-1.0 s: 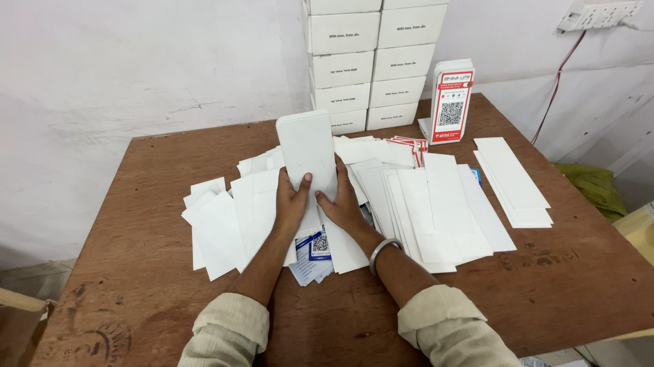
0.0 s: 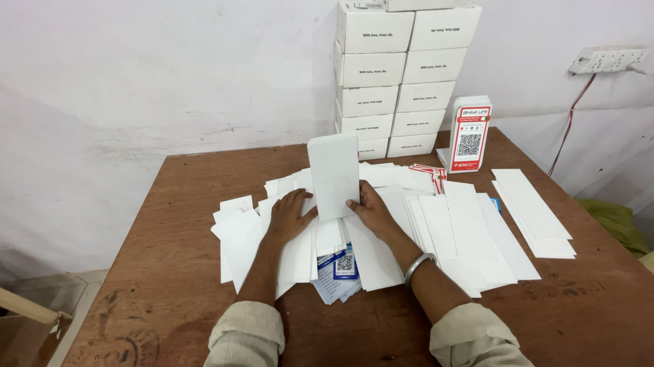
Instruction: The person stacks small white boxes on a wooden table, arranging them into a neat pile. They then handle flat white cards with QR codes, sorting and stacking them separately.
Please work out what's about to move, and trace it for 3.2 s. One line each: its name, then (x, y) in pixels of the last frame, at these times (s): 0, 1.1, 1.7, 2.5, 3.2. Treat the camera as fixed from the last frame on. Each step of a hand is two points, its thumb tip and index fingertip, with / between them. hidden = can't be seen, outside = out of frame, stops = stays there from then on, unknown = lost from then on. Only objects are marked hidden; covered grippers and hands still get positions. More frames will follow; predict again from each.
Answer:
stack of white cards: (334, 176) (310, 131) (315, 125) stops
right hand: (347, 202)/(346, 186) (323, 151)/(326, 138) (301, 153)/(333, 121) (293, 145)/(323, 124) (390, 215)/(383, 207)

